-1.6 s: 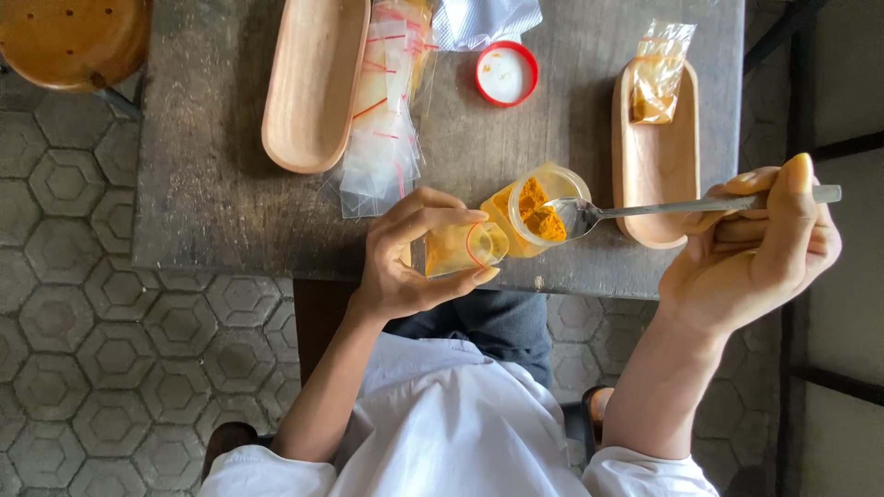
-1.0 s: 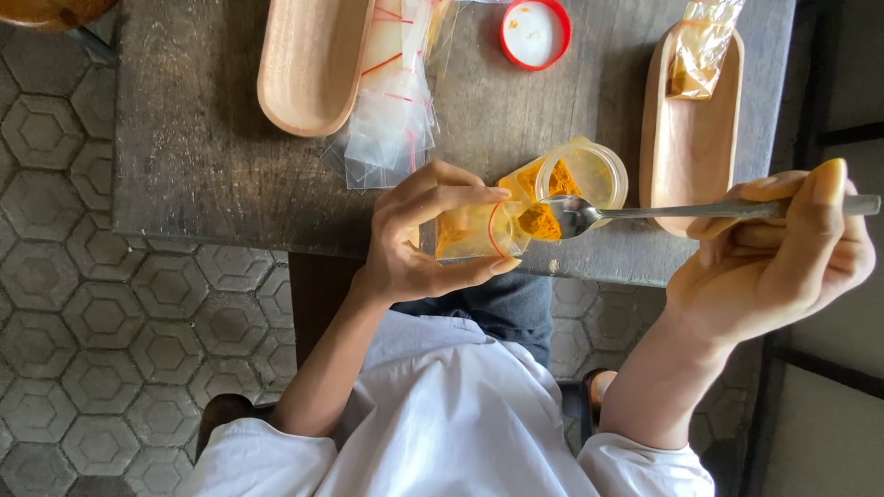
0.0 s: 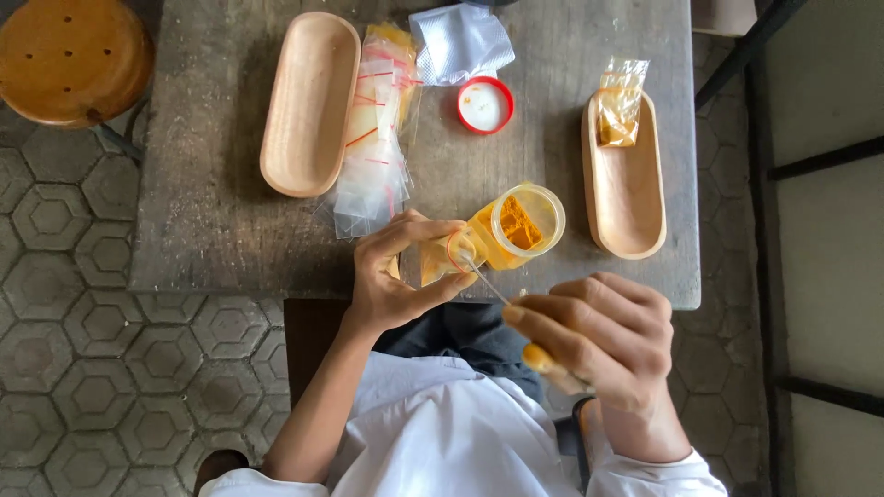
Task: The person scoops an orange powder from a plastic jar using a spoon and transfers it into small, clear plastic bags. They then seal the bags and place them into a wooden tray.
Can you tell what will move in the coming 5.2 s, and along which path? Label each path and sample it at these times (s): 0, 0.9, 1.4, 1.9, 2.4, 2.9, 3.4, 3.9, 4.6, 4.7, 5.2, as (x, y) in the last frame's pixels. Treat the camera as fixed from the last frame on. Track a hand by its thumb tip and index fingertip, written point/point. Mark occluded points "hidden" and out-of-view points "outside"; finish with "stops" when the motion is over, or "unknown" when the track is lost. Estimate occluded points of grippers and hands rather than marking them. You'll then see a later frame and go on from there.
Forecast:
long metal spoon: (495, 291) (633, 261) (599, 230) (531, 215) (591, 171) (612, 168) (639, 172) (658, 179) (644, 188) (643, 193) (625, 211)
small clear zip bag with orange powder: (450, 255) (457, 255) (475, 274) (487, 280) (483, 279) (478, 272) (468, 254) (460, 243) (457, 253) (456, 254) (450, 257)
left hand: (477, 276)/(462, 224) (475, 278)/(461, 234) (493, 297)/(480, 253) (503, 301)/(496, 260) (494, 303)/(490, 258) (492, 299)/(485, 253) (478, 273)/(472, 238) (467, 266)/(458, 225) (471, 274)/(458, 234) (472, 276)/(457, 234) (480, 282)/(456, 237)
right hand: (525, 360)/(507, 321) (780, 279)/(715, 277) (653, 231)/(621, 242) (519, 173)/(560, 207) (637, 104)/(595, 160) (671, 100)/(632, 165) (731, 117)/(688, 186) (758, 131)/(703, 166) (742, 146)/(689, 169) (740, 153)/(695, 179) (727, 173)/(679, 198)

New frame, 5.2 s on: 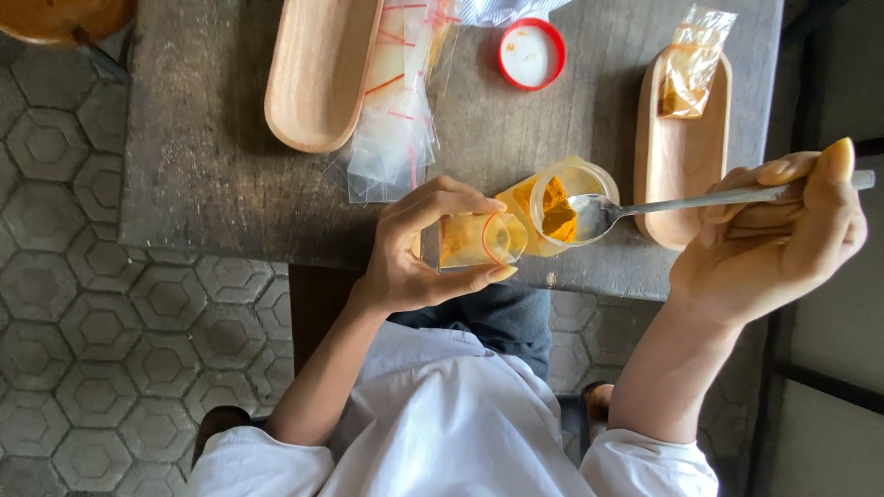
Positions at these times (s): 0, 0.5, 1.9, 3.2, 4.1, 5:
long metal spoon: (693, 202) (660, 214) (533, 294) (572, 317) (700, 262) (610, 206)
small clear zip bag with orange powder: (481, 239) (469, 236) (470, 228) (477, 229) (510, 247) (502, 239)
left hand: (511, 270)/(490, 217) (505, 262)/(483, 207) (500, 256)/(484, 208) (499, 259)/(491, 208) (529, 274)/(522, 221) (523, 263)/(508, 215)
right hand: (841, 169)/(767, 194) (799, 186)/(721, 220) (572, 389)/(559, 328) (641, 462)/(605, 369) (821, 340)/(745, 286) (643, 191)/(610, 197)

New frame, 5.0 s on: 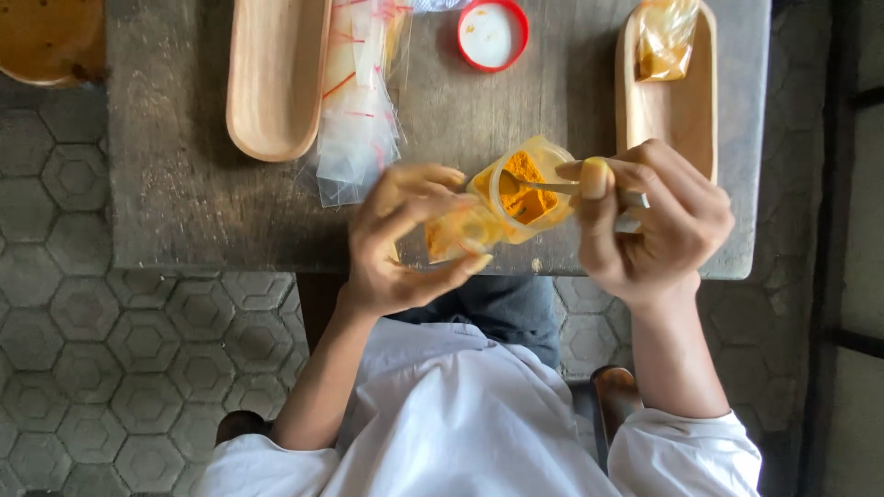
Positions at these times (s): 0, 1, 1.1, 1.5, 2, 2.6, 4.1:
long metal spoon: (564, 188) (648, 160) (659, 163) (701, 177) (696, 186) (638, 192) (519, 265)
small clear zip bag with orange powder: (460, 232) (443, 222) stops
left hand: (486, 254)/(463, 207) (464, 243)/(451, 194) (465, 244)/(452, 195) (467, 249)/(454, 199) (472, 254)/(450, 199) (468, 256)/(442, 200) (469, 247)/(448, 201)
right hand: (590, 169)/(567, 178) (760, 116)/(695, 159) (780, 123)/(716, 206) (869, 148)/(764, 205) (859, 153)/(780, 198) (781, 150)/(708, 199) (554, 299)/(541, 271)

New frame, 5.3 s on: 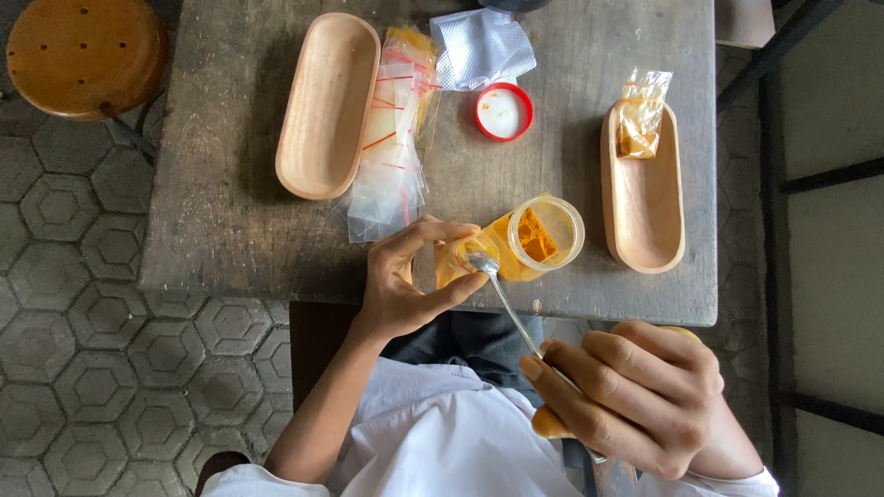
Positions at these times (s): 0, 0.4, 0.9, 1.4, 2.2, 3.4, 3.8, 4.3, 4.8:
long metal spoon: (529, 340) (537, 347) (694, 308) (569, 244) (564, 253) (619, 214) (647, 214) (661, 221) (637, 225)
small clear zip bag with orange powder: (463, 258) (464, 259) (471, 263) (479, 265) stops
left hand: (484, 277)/(472, 236) (482, 276)/(473, 238) (487, 283)/(478, 242) (495, 287)/(482, 246) stops
right hand: (534, 422)/(532, 367) (542, 435)/(539, 378) (813, 429)/(726, 352) (576, 271)/(573, 261) (541, 243)/(559, 253) (679, 163)/(645, 219) (724, 168)/(682, 227) (752, 182)/(701, 220) (713, 186)/(665, 221)

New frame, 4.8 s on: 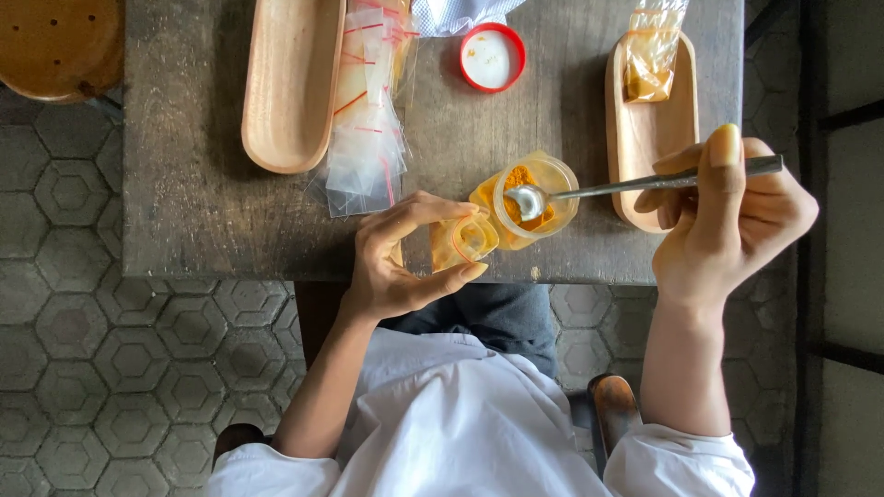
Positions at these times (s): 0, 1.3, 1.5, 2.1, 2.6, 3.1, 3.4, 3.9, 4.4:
long metal spoon: (638, 184) (687, 170) (702, 171) (663, 187) (619, 194) (561, 223) (512, 267) (488, 306) (533, 309)
small clear zip bag with orange powder: (463, 240) (463, 238) (459, 239) (438, 233) stops
left hand: (480, 264)/(466, 218) (477, 263)/(462, 214) (473, 262)/(458, 213) (473, 251)/(449, 204) (471, 256)/(443, 201) (467, 252)/(444, 202) stops
right hand: (727, 133)/(672, 176) (817, 132)/(743, 209) (854, 132)/(758, 195) (800, 139)/(737, 183) (738, 146)/(684, 198) (645, 199)/(598, 200) (568, 315)/(552, 278) (514, 390)/(511, 333) (571, 379)/(568, 352)

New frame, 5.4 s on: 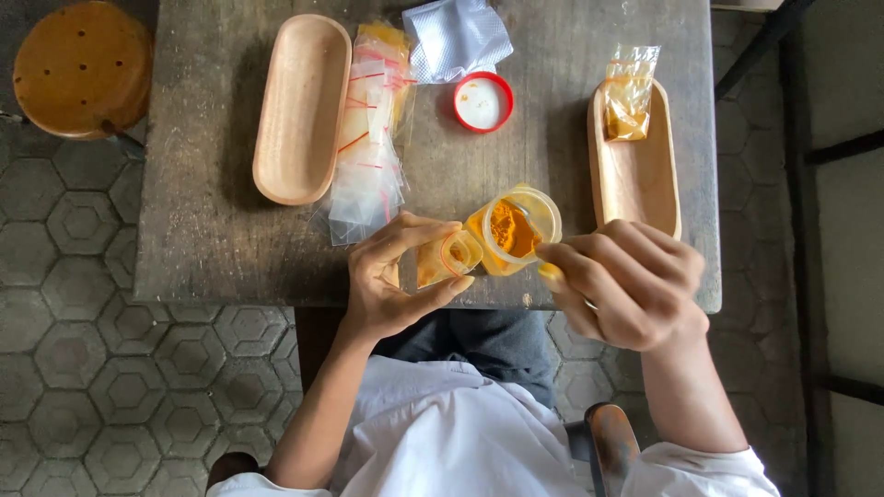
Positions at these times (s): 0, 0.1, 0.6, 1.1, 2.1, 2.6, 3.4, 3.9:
long metal spoon: (544, 240) (539, 237) (549, 224) (563, 224) (602, 235) (638, 237) (673, 241) (691, 236)
right hand: (557, 271)/(554, 256) (552, 268)/(541, 246) (571, 216)/(553, 227) (588, 200)/(575, 214) (672, 200)/(630, 229) (735, 214)/(692, 244) (810, 232)/(734, 249) (846, 238)/(757, 266)

